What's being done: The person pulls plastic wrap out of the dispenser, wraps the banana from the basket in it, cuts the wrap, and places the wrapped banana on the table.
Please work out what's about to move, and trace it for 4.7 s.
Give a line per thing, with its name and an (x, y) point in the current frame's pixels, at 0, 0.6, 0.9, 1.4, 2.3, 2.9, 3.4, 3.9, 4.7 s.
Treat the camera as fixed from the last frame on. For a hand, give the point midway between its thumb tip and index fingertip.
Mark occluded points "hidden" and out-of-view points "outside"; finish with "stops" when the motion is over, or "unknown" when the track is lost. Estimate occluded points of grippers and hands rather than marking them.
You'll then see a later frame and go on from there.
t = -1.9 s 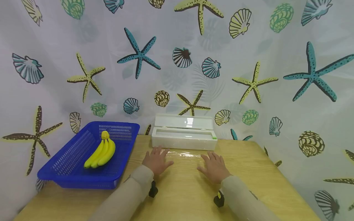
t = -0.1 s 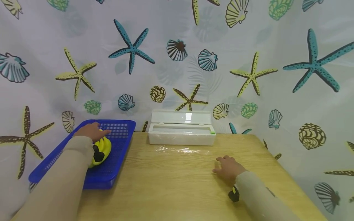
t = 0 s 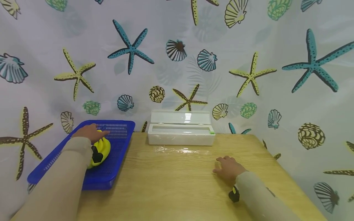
clear plastic wrap sheet: (181, 148) (181, 148) (181, 148) (181, 148) (180, 147) (181, 144) (182, 141) stops
left hand: (107, 128) (112, 129) (131, 124) (156, 127) (153, 139) (156, 136) (155, 132) (154, 130) (154, 129)
right hand: (214, 163) (214, 164) (214, 153) (213, 139) (210, 138) (208, 137) (209, 135) stops

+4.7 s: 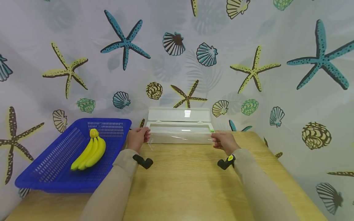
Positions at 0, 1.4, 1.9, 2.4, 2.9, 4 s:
clear plastic wrap sheet: (180, 138) (180, 139) (181, 140) (180, 142) (181, 146) (181, 160)
left hand: (151, 128) (149, 131) (148, 132) (147, 136) (145, 140) (141, 151)
right hand: (211, 134) (215, 136) (216, 138) (218, 141) (220, 145) (222, 158)

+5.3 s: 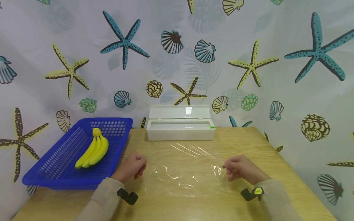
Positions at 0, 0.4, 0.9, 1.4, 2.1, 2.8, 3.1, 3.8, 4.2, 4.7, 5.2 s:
left hand: (147, 162) (148, 172) (147, 176) (145, 181) (144, 179) (151, 142) (147, 137) (135, 126) (130, 125) (122, 124) (117, 124)
right hand: (222, 163) (221, 168) (222, 171) (223, 176) (223, 175) (224, 167) stops

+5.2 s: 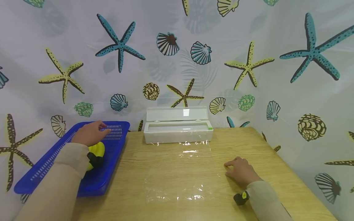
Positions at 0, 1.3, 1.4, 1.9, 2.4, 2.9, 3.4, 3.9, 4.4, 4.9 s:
bunch of yellow bananas: (95, 151) (95, 151) (95, 151) (95, 151) (95, 151) (95, 151) (95, 151) (99, 150) (99, 149) (99, 144)
left hand: (113, 128) (102, 135) (102, 135) (100, 139) (100, 143) (101, 147) (102, 151) (102, 154) (102, 153) (102, 148)

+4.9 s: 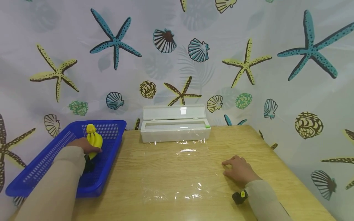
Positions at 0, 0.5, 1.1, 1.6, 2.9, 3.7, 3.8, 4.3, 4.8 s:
bunch of yellow bananas: (93, 144) (96, 137) (103, 131) (110, 126) (134, 119) (151, 123) (153, 124) (161, 128) (171, 134)
left hand: (98, 148) (102, 142) (108, 135) (115, 128) (136, 121) (152, 125) (154, 126) (162, 129) (171, 134)

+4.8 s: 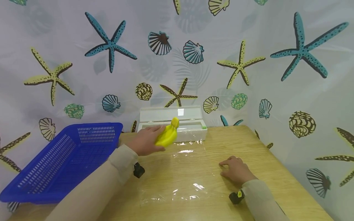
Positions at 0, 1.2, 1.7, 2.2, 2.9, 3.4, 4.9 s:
bunch of yellow bananas: (167, 136) (183, 152) (185, 160) (187, 163) (186, 165) (182, 163) (182, 163)
left hand: (168, 136) (183, 151) (185, 158) (187, 162) (187, 162) (178, 160) (165, 195)

